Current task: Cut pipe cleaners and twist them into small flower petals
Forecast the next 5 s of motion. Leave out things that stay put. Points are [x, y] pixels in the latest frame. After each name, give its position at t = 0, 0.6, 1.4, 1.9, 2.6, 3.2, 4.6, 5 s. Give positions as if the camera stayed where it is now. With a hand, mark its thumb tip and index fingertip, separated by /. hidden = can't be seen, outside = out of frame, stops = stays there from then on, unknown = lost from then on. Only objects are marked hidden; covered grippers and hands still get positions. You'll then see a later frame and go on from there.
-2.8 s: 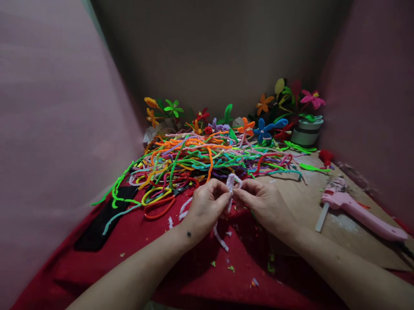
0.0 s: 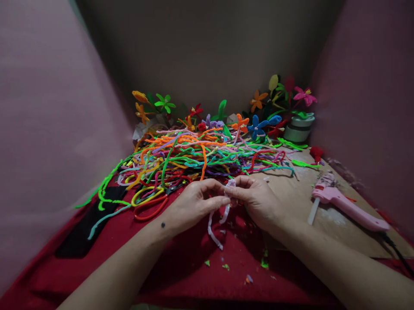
lavender pipe cleaner petal: [229, 189] [228, 189] [225, 193] [223, 196] [222, 193] [221, 194] [224, 195] [225, 193]
left hand: [228, 201]/[230, 199] [231, 201]/[224, 208] [224, 192]/[225, 197] [221, 199]/[219, 207] [224, 193]/[219, 204] [223, 188]/[220, 192] [228, 193]/[225, 196] [225, 189]/[223, 197]
right hand: [226, 190]/[230, 190] [229, 185]/[230, 187] [221, 198]/[228, 208] [222, 212]/[227, 213] [225, 200]/[225, 209] [218, 202]/[225, 208] [219, 205]/[223, 211] [220, 204]/[228, 210]

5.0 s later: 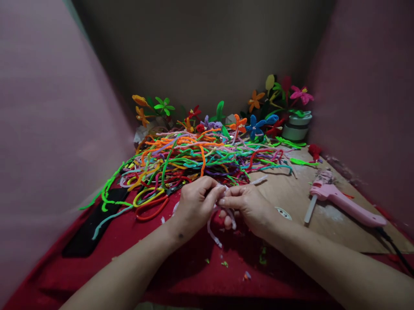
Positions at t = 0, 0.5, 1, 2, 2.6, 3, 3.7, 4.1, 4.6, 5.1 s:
lavender pipe cleaner petal: [223, 192] [227, 183] [230, 181] [226, 187] [230, 182] [231, 184] [230, 187] [234, 184] [232, 184] [231, 184]
left hand: [222, 188]/[221, 196] [226, 190]/[222, 194] [223, 188]/[219, 185] [228, 189]/[222, 200] [228, 189]/[224, 190] [222, 190]/[224, 192] [228, 195]/[224, 201] [222, 193]/[223, 195] [227, 195]/[227, 210] [224, 193]/[228, 208]
right hand: [218, 203]/[226, 208] [224, 186]/[223, 191] [228, 183]/[229, 187] [229, 180]/[225, 190] [225, 184]/[225, 190] [225, 186]/[230, 197] [228, 189]/[230, 201] [226, 184]/[233, 194] [227, 188]/[228, 197] [226, 188]/[228, 197]

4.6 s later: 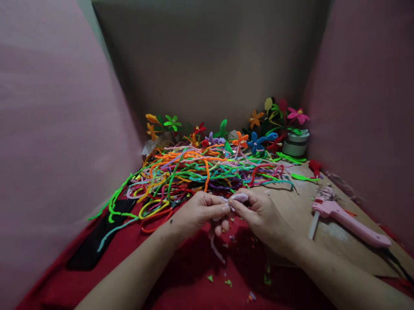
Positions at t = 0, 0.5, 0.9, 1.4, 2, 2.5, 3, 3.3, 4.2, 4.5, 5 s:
lavender pipe cleaner petal: [236, 198] [235, 198] [237, 197] [235, 197] [239, 191] [260, 176] hidden hidden hidden hidden hidden
long lavender pipe cleaner: [213, 244] [213, 244] [213, 244] [213, 244] [213, 244] [213, 244] [213, 244] [217, 237] [264, 141] [373, 63] [218, 170]
left hand: [231, 209]/[231, 224] [229, 207]/[232, 223] [233, 205]/[230, 220] [232, 206]/[232, 216] [238, 199]/[227, 211] [263, 174]/[259, 181] [223, 201]/[223, 203] [225, 220]/[222, 200] [201, 196]/[202, 198] [198, 197]/[199, 198] [216, 191]/[214, 173]
right hand: [232, 202]/[232, 211] [230, 202]/[233, 211] [233, 198]/[235, 206] [240, 186]/[239, 198] [240, 191]/[235, 196] [327, 141]/[306, 139] [251, 193]/[245, 196] [237, 203]/[237, 207] [303, 137]/[301, 138] [365, 110]/[361, 112] [239, 180]/[242, 186]

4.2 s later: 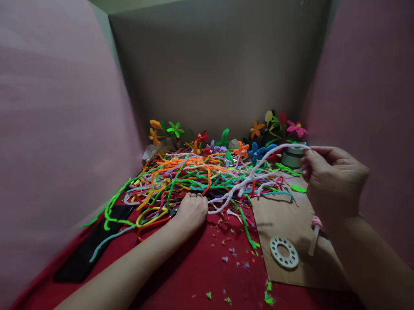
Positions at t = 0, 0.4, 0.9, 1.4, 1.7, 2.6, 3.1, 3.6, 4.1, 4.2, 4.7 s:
long lavender pipe cleaner: [268, 155] [367, 96] [222, 180] [213, 192] [217, 189] [215, 195] [207, 202] [210, 204] [210, 205] [209, 206] [208, 201]
left hand: [201, 205]/[201, 206] [198, 205]/[199, 206] [218, 201]/[217, 182] [181, 170]/[183, 169] [176, 171]/[180, 169] [189, 184]/[190, 184] [201, 195]/[198, 198] [205, 201]/[203, 204] [202, 191]/[201, 201] [200, 191]/[196, 201] [199, 190]/[199, 191]
right hand: [304, 152]/[302, 152] [361, 132]/[357, 132] [241, 190]/[244, 196] [250, 206]/[243, 202] [253, 188]/[247, 184] [276, 171]/[279, 157] [213, 203]/[209, 210] [217, 206]/[212, 214] [218, 211]/[213, 217] [218, 210]/[214, 218] [218, 206]/[212, 210]

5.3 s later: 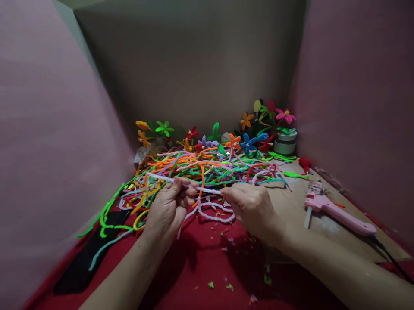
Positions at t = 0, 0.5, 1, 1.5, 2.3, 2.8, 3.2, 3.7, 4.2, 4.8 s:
long lavender pipe cleaner: [207, 190] [203, 183] [203, 185] [202, 182] [206, 180] [209, 184] [217, 195] [212, 195] [208, 195] [206, 195]
left hand: [183, 177]/[187, 183] [171, 174]/[176, 180] [171, 176]/[175, 180] [170, 178]/[173, 180] [182, 184]/[184, 183] [191, 186]/[196, 187] [205, 191]/[209, 192] [208, 190]/[216, 191] stops
right hand: [228, 196]/[223, 200] [241, 186]/[234, 190] [242, 189]/[234, 188] [247, 181]/[240, 174] [246, 171]/[244, 163] [232, 181]/[230, 178] [226, 185]/[223, 184] [217, 204]/[213, 206] [216, 209]/[213, 209] [217, 213]/[214, 223]

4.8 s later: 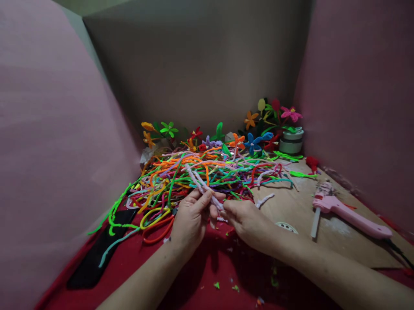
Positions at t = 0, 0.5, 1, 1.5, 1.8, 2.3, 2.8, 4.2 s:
left hand: [214, 191]/[220, 193] [214, 192]/[214, 192] [216, 193]/[220, 196] [217, 193]/[218, 195] [219, 198]/[220, 198] [220, 199]/[219, 205] [216, 197]/[220, 200] [223, 205]/[220, 206]

